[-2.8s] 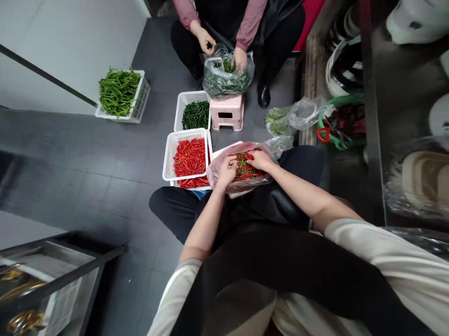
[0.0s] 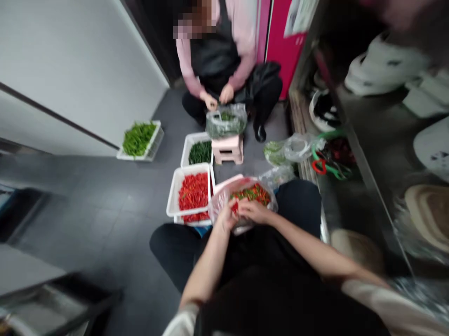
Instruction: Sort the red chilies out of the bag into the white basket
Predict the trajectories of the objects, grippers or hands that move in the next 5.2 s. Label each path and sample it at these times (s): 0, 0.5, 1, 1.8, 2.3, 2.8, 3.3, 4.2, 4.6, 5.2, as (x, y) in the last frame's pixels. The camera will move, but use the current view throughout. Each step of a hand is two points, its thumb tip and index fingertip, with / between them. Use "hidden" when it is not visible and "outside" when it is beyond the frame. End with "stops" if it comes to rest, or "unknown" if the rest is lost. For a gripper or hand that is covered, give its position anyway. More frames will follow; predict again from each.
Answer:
handful of red chilies: (235, 208) (222, 207) (226, 208) (230, 205) (229, 207) (235, 212) (230, 214) (234, 211) (230, 209) (174, 195)
right hand: (238, 215)/(242, 221) (246, 206)/(250, 204) (246, 211)/(249, 210) (251, 199)/(249, 200) (249, 200)/(250, 201) (243, 206)/(249, 209) (239, 208)/(245, 213) (238, 204)/(244, 207) (250, 205)/(253, 208) (186, 181)/(185, 183)

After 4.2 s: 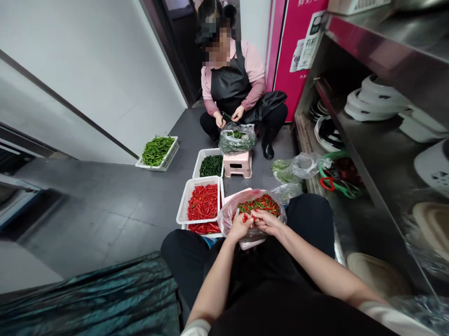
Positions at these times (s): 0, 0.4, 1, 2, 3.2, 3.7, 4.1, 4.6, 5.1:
handful of red chilies: (246, 218) (241, 218) (189, 202) hidden hidden hidden hidden hidden hidden
handful of red chilies: hidden hidden hidden hidden (249, 221) (237, 216) (223, 213) (242, 220) (252, 224)
left hand: (254, 220)/(251, 225) (248, 222)/(244, 223) (190, 199)/(187, 199) (238, 229)/(241, 227) (256, 223)/(252, 224) (239, 210)/(240, 212) (229, 213)/(227, 210) (250, 220)/(248, 222) (259, 224)/(259, 230)
right hand: (250, 213)/(255, 216) (261, 214)/(264, 218) (204, 187)/(202, 189) (252, 223)/(254, 223) (251, 213)/(249, 206) (244, 220)/(246, 224) unknown

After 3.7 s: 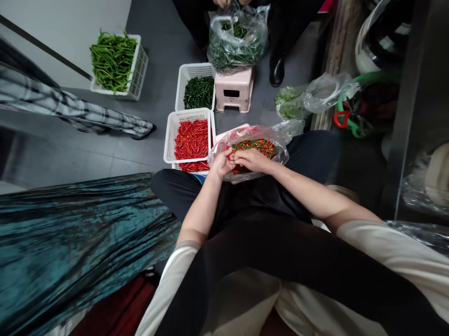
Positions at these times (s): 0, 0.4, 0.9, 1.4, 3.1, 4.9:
handful of red chilies: (229, 155) (214, 153) (236, 159) (246, 164) hidden (199, 155)
left hand: (233, 148)/(234, 151) (221, 152)/(219, 149) (245, 160)/(242, 161) (255, 164)/(253, 169) unknown

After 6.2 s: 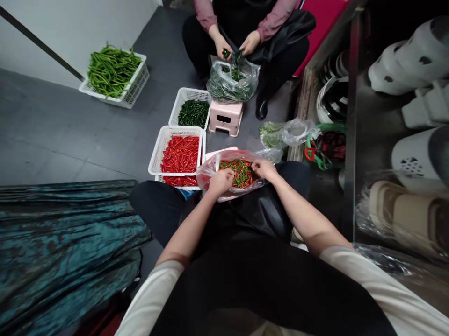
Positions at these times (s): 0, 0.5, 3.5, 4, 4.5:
left hand: (231, 176)/(234, 175) (243, 171)/(243, 169) (229, 158)/(230, 166) (230, 160)/(232, 165) (234, 168)/(231, 173)
right hand: (252, 170)/(251, 170) (245, 167)/(245, 169) (232, 153)/(233, 154) (235, 154)/(234, 155) (238, 168)/(237, 166)

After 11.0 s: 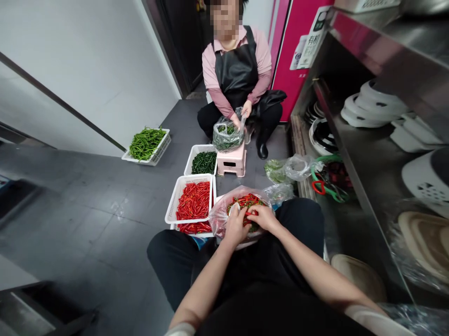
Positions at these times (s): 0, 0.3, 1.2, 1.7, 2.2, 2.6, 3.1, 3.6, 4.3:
handful of red chilies: (247, 217) (246, 217) (231, 212) (208, 209) (242, 213) (240, 213) (238, 214) (245, 212) (247, 213)
left hand: (249, 226)/(247, 208) (247, 222)/(246, 213) (235, 221)/(230, 213) (213, 214)/(214, 212) (249, 215)/(248, 213) (247, 216)/(247, 212) (247, 215)/(244, 217) (252, 219)/(252, 214) (249, 220)/(247, 213)
right hand: (249, 216)/(250, 216) (247, 212)/(250, 211) (246, 208)/(248, 206) (252, 209)/(253, 203) (249, 222)/(248, 217) (250, 220)/(250, 222) stops

